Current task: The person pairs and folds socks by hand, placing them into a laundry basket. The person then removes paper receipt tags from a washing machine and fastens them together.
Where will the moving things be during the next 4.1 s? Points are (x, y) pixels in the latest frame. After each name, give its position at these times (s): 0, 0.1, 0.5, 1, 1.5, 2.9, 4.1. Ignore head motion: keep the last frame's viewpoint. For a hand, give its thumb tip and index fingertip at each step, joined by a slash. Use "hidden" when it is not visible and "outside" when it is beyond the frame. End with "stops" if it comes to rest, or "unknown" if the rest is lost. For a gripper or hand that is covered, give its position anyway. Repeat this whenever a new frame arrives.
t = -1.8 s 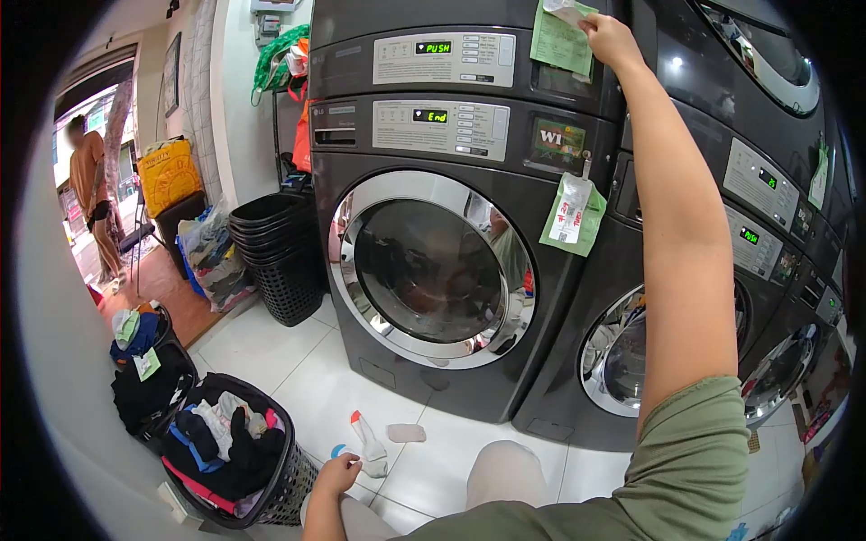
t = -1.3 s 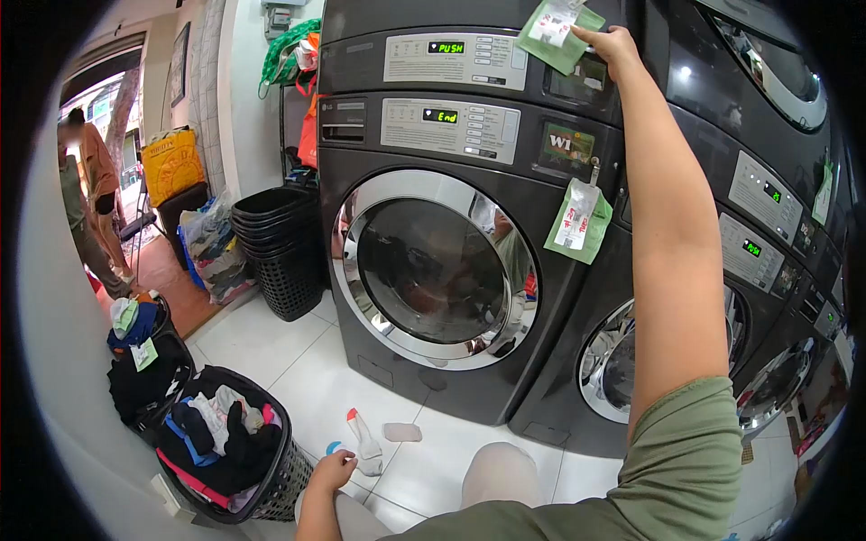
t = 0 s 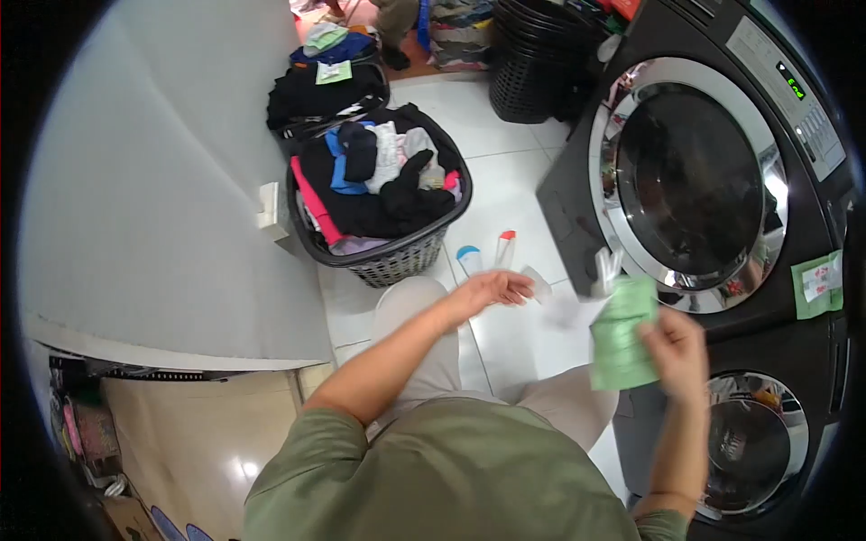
green receipt with white tag and clip: (622, 329) (566, 356) (528, 371) (499, 383) (496, 370) (492, 374) (500, 374)
dark navy folded socks: (359, 151) (359, 151) (359, 151) (359, 151) (321, 135) (324, 150) (324, 150)
left hand: (511, 282)/(527, 284) (520, 323)/(540, 316) (514, 349)/(521, 321) (454, 276)/(461, 249) (321, 162)/(324, 143) (379, 173)/(390, 151) (404, 182)/(400, 154)
right hand: (644, 329)/(645, 336) (585, 348)/(580, 350) (602, 399)/(599, 389) (518, 370)/(520, 361) (514, 358)/(516, 353) (509, 359)/(510, 356) (521, 361)/(520, 356)

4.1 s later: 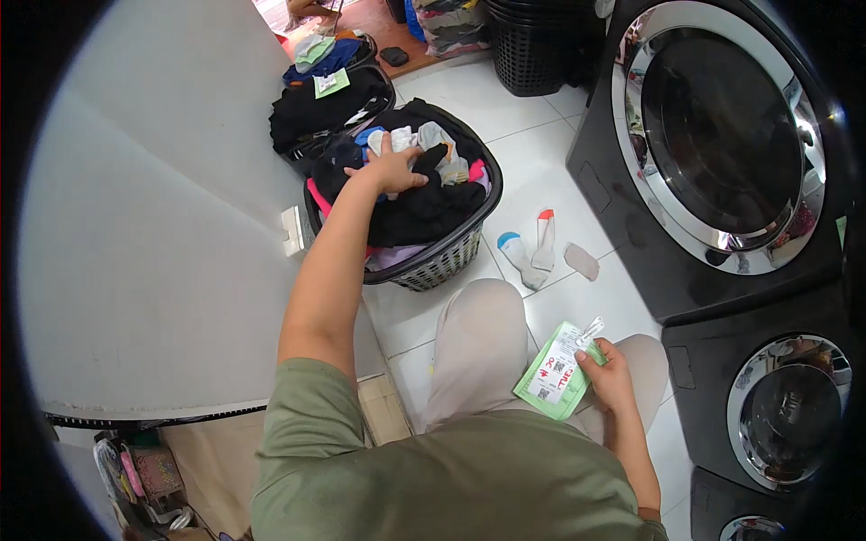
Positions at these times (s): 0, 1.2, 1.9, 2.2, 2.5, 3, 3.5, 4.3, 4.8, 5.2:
green receipt with white tag and clip: (559, 371) (563, 371) (561, 372) (565, 372) (568, 373) (579, 372) (585, 367) (616, 378) (584, 352) (613, 360)
left hand: (427, 182)/(417, 153) (419, 179)/(423, 166) (411, 185)/(420, 157) (434, 216)/(424, 170) (419, 215)/(421, 161) (502, 219)/(505, 197) (567, 269)/(577, 254) (613, 342)/(619, 341) (571, 346)/(574, 316) (598, 363)/(608, 300)
right hand: (579, 354)/(578, 348) (583, 356)/(582, 352) (582, 357)/(582, 353) (584, 358)/(583, 352) (587, 358)/(586, 352) (598, 359)/(595, 354) (607, 354)/(603, 346) (628, 366)/(637, 347) (561, 491)/(574, 489) (585, 465)/(597, 466)

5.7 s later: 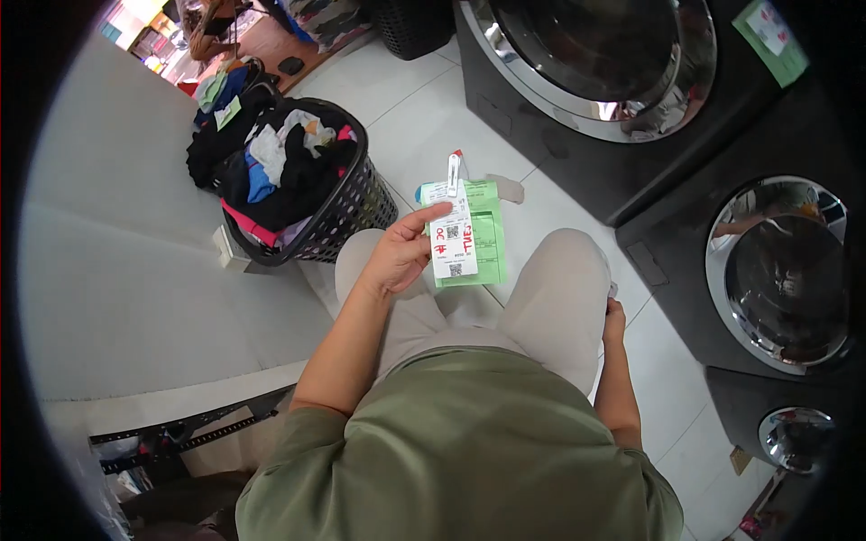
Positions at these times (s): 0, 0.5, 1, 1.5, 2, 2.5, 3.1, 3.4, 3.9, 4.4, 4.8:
green receipt with white tag and clip: (464, 233) (340, 191) (326, 175) (338, 152) (336, 162) (325, 169) (323, 170) (347, 182) (349, 180) (352, 173) (358, 165)
left hand: (438, 241)/(449, 208) (301, 186)/(314, 180) (294, 176)/(307, 172) (304, 147)/(318, 138) (306, 157)/(319, 148) (298, 163)/(311, 157) (292, 164)/(304, 159) (321, 166)/(334, 165) (321, 167)/(334, 163) (323, 162)/(335, 157) (327, 154)/(338, 151)
right hand: (598, 309)/(601, 304) (608, 255)/(611, 253) (460, 328)/(471, 326) (443, 315)/(455, 312) (440, 316)/(451, 310) (437, 318)/(447, 313) (438, 320)/(447, 314) (437, 321)/(446, 314) (436, 320)/(445, 314) (443, 318)/(451, 313) (451, 313)/(449, 269)

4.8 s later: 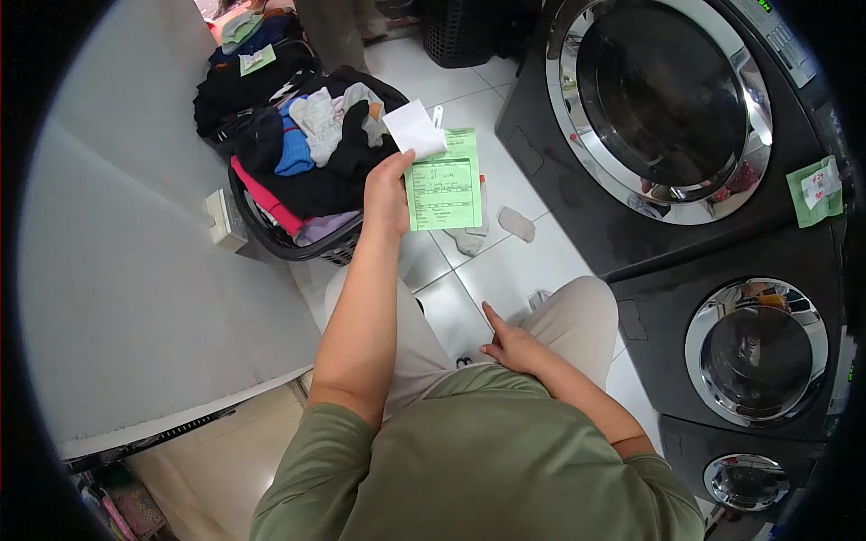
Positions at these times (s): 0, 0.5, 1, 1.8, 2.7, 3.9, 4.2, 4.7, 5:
green receipt with white tag and clip: (442, 177) (451, 177) (448, 176) (449, 177) (449, 175) (450, 175) (449, 175) (429, 163) (448, 158)
left hand: (410, 152)/(422, 152) (421, 149)/(434, 151) (418, 151)/(430, 150) (422, 152)/(435, 152) (420, 148)/(432, 145) (423, 149)/(433, 149) (424, 147)/(435, 148) (399, 139)/(409, 140) (421, 136)/(430, 139)
right hand: (484, 349)/(487, 304) (483, 350)/(485, 301) (481, 350)/(484, 301) (478, 350)/(480, 302) (477, 348)/(477, 299) (473, 348)/(471, 330) (473, 347)/(471, 330) (532, 200)/(532, 191) (525, 235)/(525, 217)

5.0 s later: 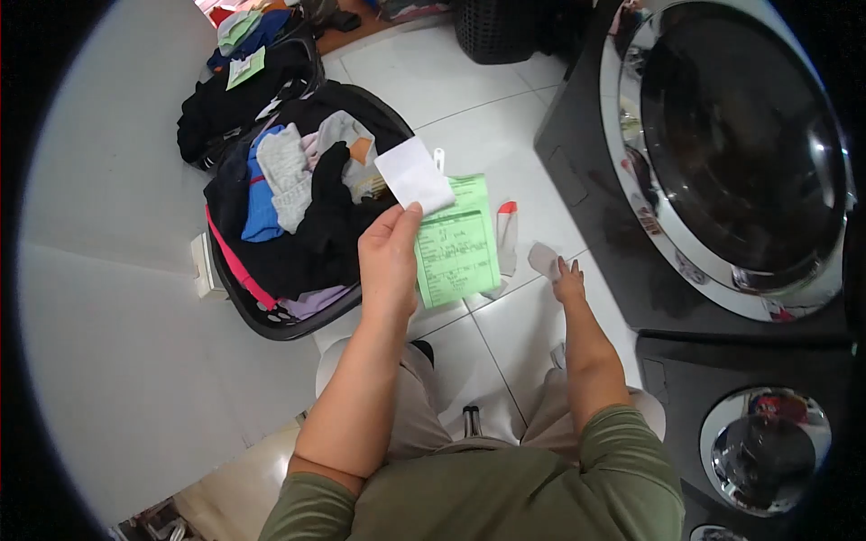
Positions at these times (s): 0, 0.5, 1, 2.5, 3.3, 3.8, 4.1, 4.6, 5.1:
green receipt with white tag and clip: (452, 238) (464, 229) (457, 230) (442, 472) (433, 471) (496, 317) (537, 294) (564, 291) (458, 314)
white sock with orange-red toe: (507, 237) (507, 237) (504, 225) (281, 134) (286, 158) stops
small grey ankle sock: (545, 261) (537, 227) (513, 214) (293, 122) (297, 110) (317, 127) stops
crumpled light grey sock: (559, 354) (559, 354) (559, 354) (559, 354) (559, 354) (559, 354) (559, 354) (519, 362) (509, 387)
left hand: (414, 206)/(430, 206) (426, 198)/(437, 200) (411, 202)/(423, 201) (400, 411)/(446, 406) (400, 416)/(444, 414) (438, 262)/(454, 264) (487, 247)/(505, 246) (528, 249)/(544, 242) (394, 277)/(414, 266)
right hand: (557, 281)/(560, 258) (529, 242)/(537, 232) (518, 246)/(519, 225) (313, 138)/(317, 125) (300, 116)/(304, 105) (554, 290)/(559, 280) (548, 375)/(556, 372) (522, 340)/(529, 355) (488, 367)/(504, 347)

